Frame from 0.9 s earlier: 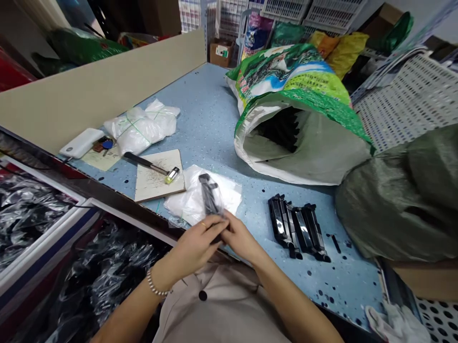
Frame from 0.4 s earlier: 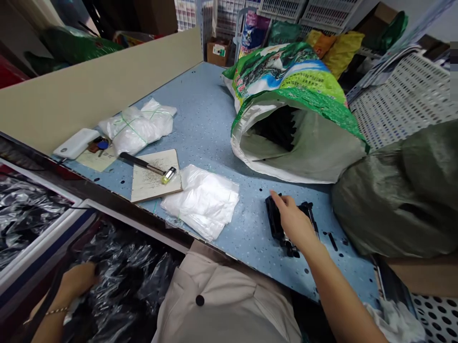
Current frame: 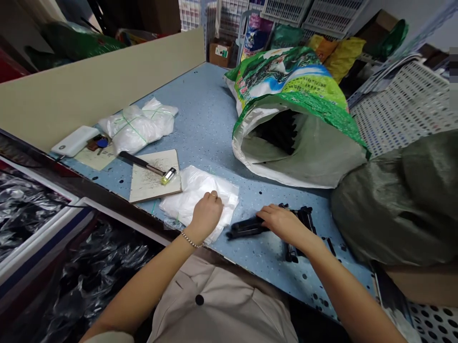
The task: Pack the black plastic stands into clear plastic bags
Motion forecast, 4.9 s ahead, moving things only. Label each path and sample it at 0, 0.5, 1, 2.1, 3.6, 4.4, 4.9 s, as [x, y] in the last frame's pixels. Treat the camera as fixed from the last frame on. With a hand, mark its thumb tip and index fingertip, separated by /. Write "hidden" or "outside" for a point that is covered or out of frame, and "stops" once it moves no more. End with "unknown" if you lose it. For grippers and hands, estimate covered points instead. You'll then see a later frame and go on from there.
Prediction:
black plastic stand: [250, 227] [236, 191] [225, 211] hidden hidden hidden hidden
black plastic stand: [291, 244] [291, 244] [291, 244] [284, 231] [236, 197] [225, 219] [215, 207]
clear plastic bag: hidden hidden hidden [207, 204] [205, 207] [201, 214] [213, 202]
left hand: [222, 205]/[220, 207] [213, 198]/[205, 199] [192, 197]/[202, 184] [153, 227]/[154, 226] [213, 197]/[206, 200] [187, 198]/[199, 193] [208, 233]/[224, 213]
right hand: [265, 220]/[259, 220] [234, 205]/[226, 203] [228, 222]/[221, 226] [291, 232]/[291, 222] [236, 202]/[228, 200] [230, 220]/[225, 223] [220, 213]/[221, 204]

